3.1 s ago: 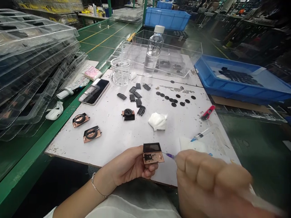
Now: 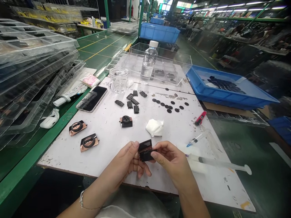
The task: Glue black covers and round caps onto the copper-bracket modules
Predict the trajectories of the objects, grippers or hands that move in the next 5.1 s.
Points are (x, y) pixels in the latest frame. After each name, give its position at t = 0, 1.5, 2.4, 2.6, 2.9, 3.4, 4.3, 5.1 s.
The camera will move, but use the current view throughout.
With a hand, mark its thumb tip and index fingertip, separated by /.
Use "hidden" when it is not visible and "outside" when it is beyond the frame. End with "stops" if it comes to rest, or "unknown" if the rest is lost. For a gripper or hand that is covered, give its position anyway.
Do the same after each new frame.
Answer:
black and copper module: (145, 150) (140, 145) (140, 145) (140, 145) (140, 145) (139, 144) (143, 146) (159, 155)
black rectangular cover: (146, 156) (140, 148) (139, 148) (139, 148) (139, 148) (138, 147) (142, 150) (157, 157)
left hand: (139, 142)/(144, 153) (135, 144)/(143, 149) (134, 144)/(144, 146) (136, 145)/(144, 147) (140, 148)/(143, 148) (138, 146)/(142, 147) (141, 151)/(143, 145) (159, 161)/(159, 142)
right hand: (152, 152)/(154, 150) (146, 146)/(148, 147) (145, 145)/(147, 145) (145, 145)/(147, 145) (145, 146)/(147, 145) (146, 146)/(154, 141) (147, 152)/(151, 157) (198, 170)/(285, 195)

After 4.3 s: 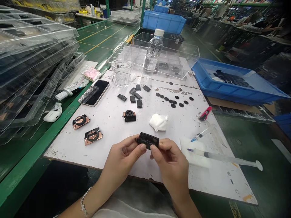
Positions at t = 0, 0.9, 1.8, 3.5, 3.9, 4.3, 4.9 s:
black and copper module: (148, 140) (164, 149) (153, 156) (153, 157) (151, 161) (149, 157) (148, 154)
large syringe with purple tip: (223, 158) (223, 158) (203, 157) (223, 152) stops
black rectangular cover: (147, 144) (162, 151) (150, 151) (151, 152) (148, 155) (147, 151) (145, 148)
round black and copper cap: (158, 94) (158, 94) (158, 94) (158, 94) (158, 94) (158, 94) (144, 119)
left hand: (146, 145)/(147, 139) (165, 155)/(164, 136) (159, 163)/(157, 147) (161, 165)/(156, 150) (165, 173)/(157, 153) (162, 163)/(154, 148) (159, 161)/(152, 146)
right hand: (153, 146)/(156, 151) (205, 164)/outside (232, 144)/(212, 161) unknown

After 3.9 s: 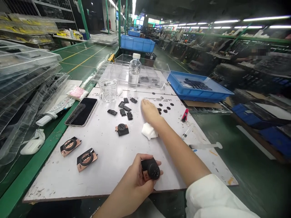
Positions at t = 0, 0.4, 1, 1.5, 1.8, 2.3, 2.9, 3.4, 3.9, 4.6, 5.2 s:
black and copper module: (150, 170) (148, 166) (146, 163) (144, 159) (144, 159) (146, 162) (148, 164) (149, 165) stops
black rectangular cover: (147, 164) (145, 160) (143, 158) (142, 154) (142, 155) (143, 157) (145, 159) (146, 160) stops
round black and copper cap: (145, 105) (145, 105) (136, 129) (155, 151) (150, 159) (150, 163) (150, 166) (151, 168) (153, 168) stops
left hand: (164, 177)/(154, 160) (160, 169)/(150, 156) (157, 167)/(148, 154) (154, 161)/(146, 149) (152, 163)/(146, 149) (154, 169)/(149, 153) (155, 174)/(151, 155) (157, 175)/(152, 155) (157, 175)/(152, 155) (157, 176)/(153, 155) (158, 176)/(154, 156)
right hand: (138, 108)/(139, 103) (148, 110)/(144, 109) (137, 128)/(137, 129) (158, 152)/(158, 151) (153, 156)/(154, 157) (155, 159)/(156, 153) (154, 168)/(152, 162) (156, 170)/(153, 164) (161, 167)/(158, 159) (156, 168)/(154, 164) (159, 170)/(156, 162)

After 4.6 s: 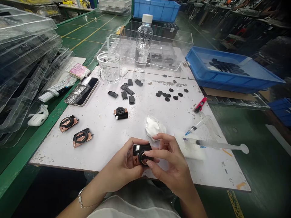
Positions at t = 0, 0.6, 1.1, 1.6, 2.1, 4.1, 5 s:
black and copper module: (142, 154) (143, 155) (143, 156) (142, 155) (143, 157) (91, 115) (91, 115)
black and copper module: (121, 113) (121, 113) (121, 113) (121, 113) (121, 113) (144, 152) (143, 156)
large syringe with purple tip: (215, 145) (215, 145) (215, 145) (215, 145) (215, 145) (243, 183) (176, 146)
black rectangular cover: (140, 148) (141, 149) (141, 149) (141, 149) (141, 150) (92, 112) (92, 112)
round black and copper cap: (145, 157) (145, 159) (145, 159) (144, 158) (146, 160) (91, 114) (91, 114)
left hand: (148, 167)/(149, 145) (150, 167)/(150, 145) (149, 167)/(150, 146) (149, 167)/(149, 146) (150, 169)/(148, 147) (141, 138)/(150, 156) (141, 142)/(150, 161)
right hand: (150, 159)/(146, 155) (152, 161)/(149, 154) (151, 162)/(147, 155) (151, 161)/(147, 155) (178, 164)/(170, 150) unknown

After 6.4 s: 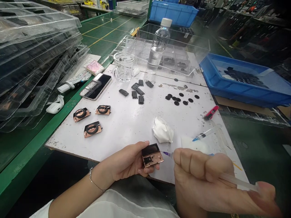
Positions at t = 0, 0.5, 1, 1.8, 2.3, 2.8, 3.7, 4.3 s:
black and copper module: (152, 155) (151, 155) (149, 158) (143, 153) (143, 149) (143, 147) (147, 141) (150, 136)
large syringe with purple tip: (211, 173) (220, 165) (227, 159) stops
black rectangular cover: (141, 99) (141, 99) (141, 99) (141, 99) (141, 99) (143, 101) (167, 145) (152, 141)
round black and copper cap: (168, 97) (168, 97) (168, 97) (164, 97) (157, 109) (158, 110) (162, 111) (162, 111)
left hand: (149, 141)/(160, 160) (148, 141)/(158, 159) (147, 141)/(156, 161) (142, 138)/(151, 155) (140, 135)/(150, 149) (139, 133)/(150, 147) (142, 123)/(148, 137) (151, 147)/(156, 131)

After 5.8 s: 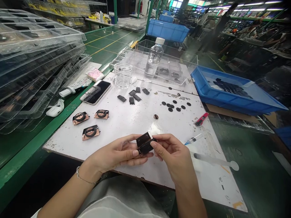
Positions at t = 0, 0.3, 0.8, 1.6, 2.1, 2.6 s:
black and copper module: (145, 143) (144, 142) (144, 142) (149, 139) (151, 144) (145, 151)
large syringe with purple tip: (211, 160) (211, 160) (211, 160) (211, 160) (211, 160) (232, 170)
black rectangular cover: (146, 147) (145, 146) (145, 146) (149, 141) (151, 146) (143, 145)
left hand: (139, 152)/(147, 136) (138, 151)/(146, 136) (139, 152)/(147, 137) (148, 142)/(142, 143) (148, 150)/(152, 135) (149, 164)/(149, 143)
right hand: (152, 142)/(153, 139) (151, 139)/(152, 136) (150, 140)/(151, 136) (152, 144)/(155, 142) (186, 161)/(184, 152) (222, 163)/(226, 153)

